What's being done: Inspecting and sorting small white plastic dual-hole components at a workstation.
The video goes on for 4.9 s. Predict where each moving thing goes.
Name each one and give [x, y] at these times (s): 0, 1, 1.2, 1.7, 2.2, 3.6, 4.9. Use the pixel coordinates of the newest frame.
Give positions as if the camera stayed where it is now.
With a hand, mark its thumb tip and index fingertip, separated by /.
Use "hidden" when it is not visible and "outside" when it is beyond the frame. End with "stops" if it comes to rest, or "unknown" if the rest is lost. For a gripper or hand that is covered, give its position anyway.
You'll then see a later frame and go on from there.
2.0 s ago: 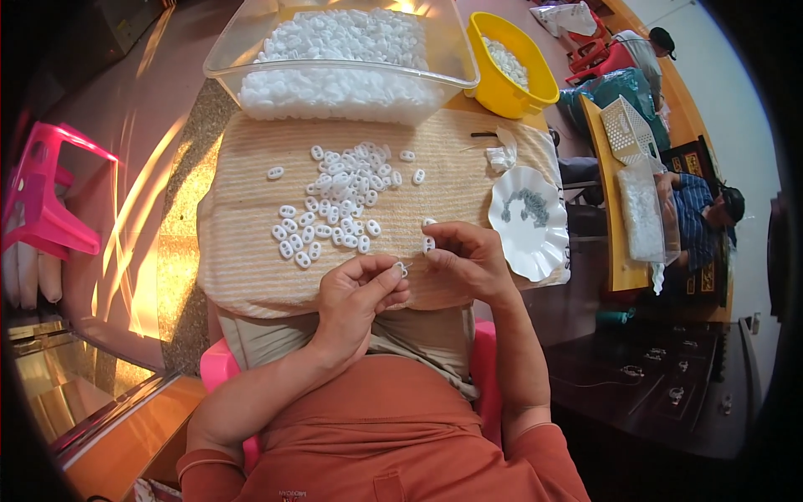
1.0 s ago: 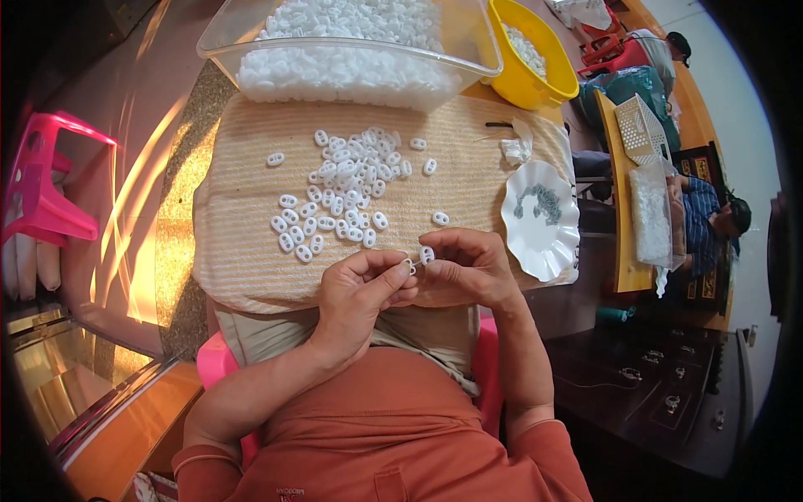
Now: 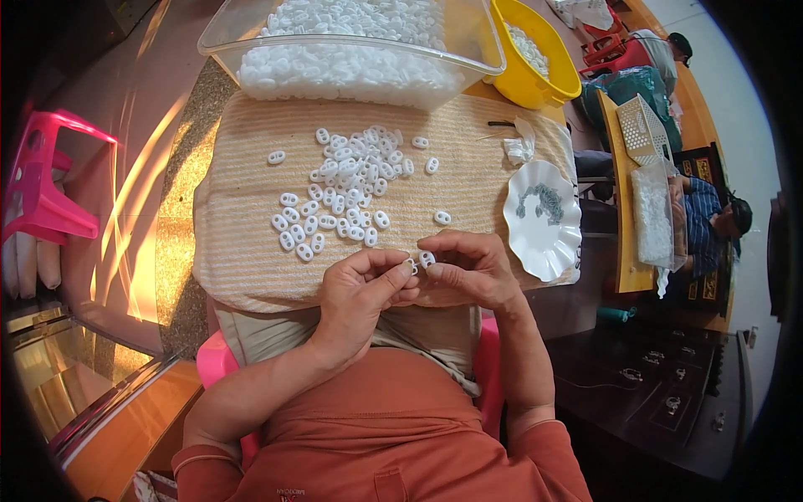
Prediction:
left hand: [403, 268]/[407, 260] [408, 269]/[411, 261] [409, 270]/[411, 260] [413, 272]/[416, 261] [414, 276]/[409, 273] [418, 271]/[419, 271] [437, 284]/[430, 283]
right hand: [434, 270]/[423, 245] [431, 274]/[415, 252] [435, 275]/[418, 253] [436, 280]/[421, 254] [428, 288]/[416, 261] [572, 79]/[582, 68] [395, 189]/[398, 169]

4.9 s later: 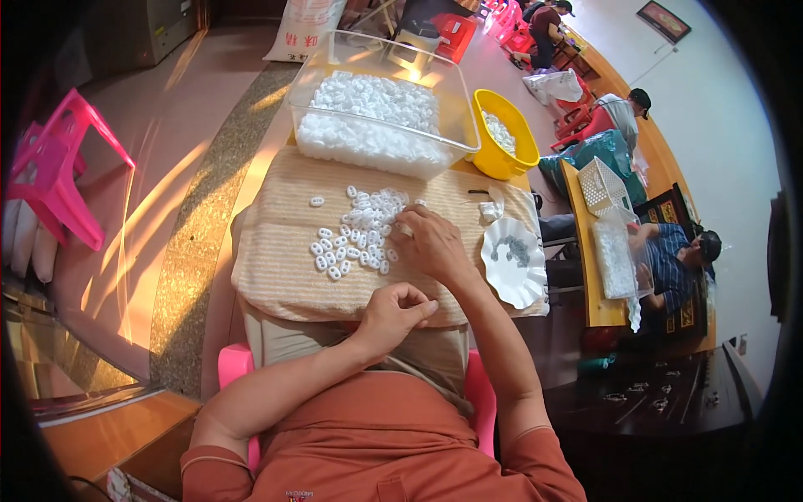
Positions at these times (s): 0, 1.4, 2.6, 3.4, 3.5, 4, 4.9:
translucent plastic insert: [405, 230] [408, 254] stops
left hand: [433, 306]/[428, 306] [419, 285]/[414, 289] [424, 282]/[429, 289] [416, 280]/[422, 277] [414, 276]/[420, 273] [407, 277]/[409, 269] [415, 289]/[415, 281]
right hand: [402, 236]/[404, 222] [427, 240]/[428, 239] [432, 284]/[425, 282] [428, 283]/[419, 273] [428, 283]/[417, 274] [422, 282]/[415, 275] [521, 260]/[524, 252]

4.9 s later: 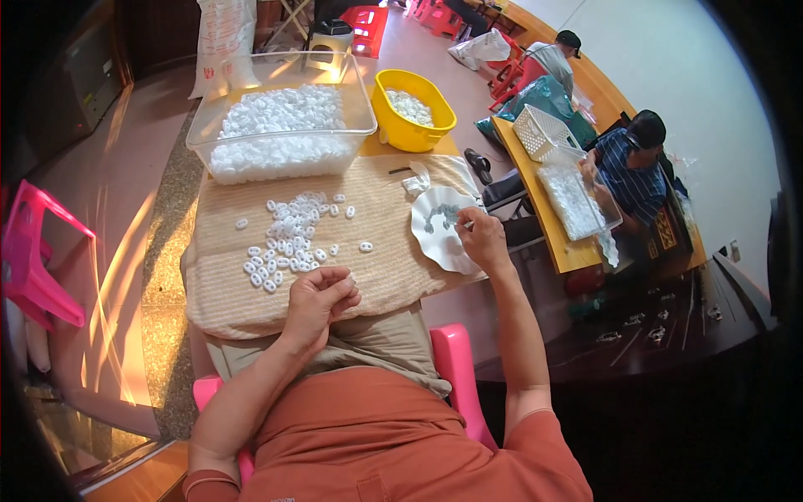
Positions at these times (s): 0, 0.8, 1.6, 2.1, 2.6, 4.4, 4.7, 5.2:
right hand: [460, 225]/[461, 216] [457, 224]/[456, 219] [453, 224]/[452, 222] [455, 232]/[453, 232] [458, 237]/[456, 239] [667, 381]/[653, 384] [658, 412]/[642, 418] [659, 390]/[648, 396]

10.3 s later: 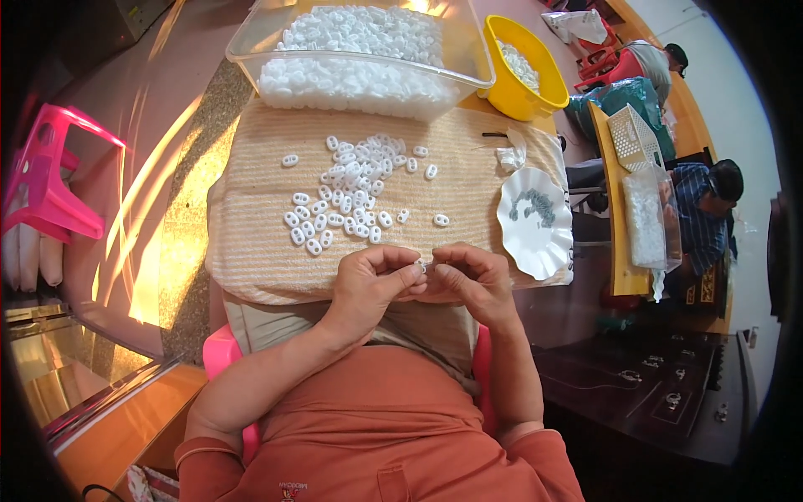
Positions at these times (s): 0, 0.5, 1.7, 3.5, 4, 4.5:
white oval two-hole shell: [440, 220] hidden [444, 239] [428, 250] stops
right hand: [441, 267]/[436, 255] [447, 227]/[451, 219] [443, 248]/[441, 230] [433, 258]/[426, 240] [433, 260]/[426, 242] [431, 265]/[425, 242]

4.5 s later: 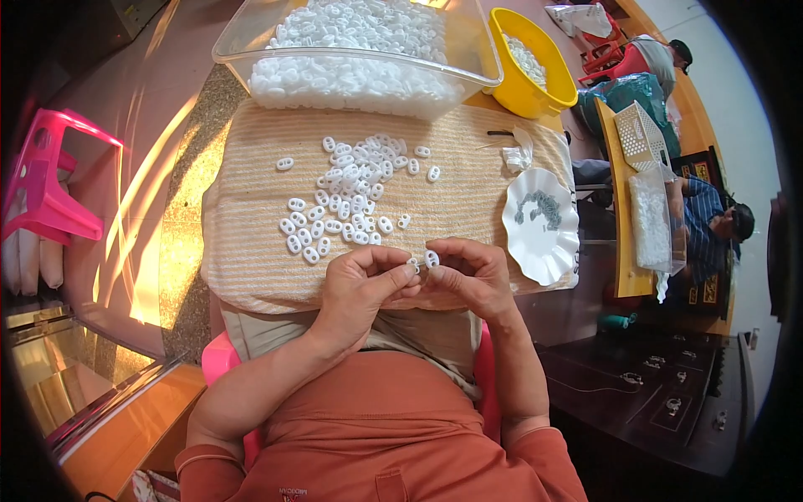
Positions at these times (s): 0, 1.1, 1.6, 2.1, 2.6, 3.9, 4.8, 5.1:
white oval two-hole shell: [432, 259] hidden [430, 270] [430, 275] [429, 283] [553, 74] hidden hidden

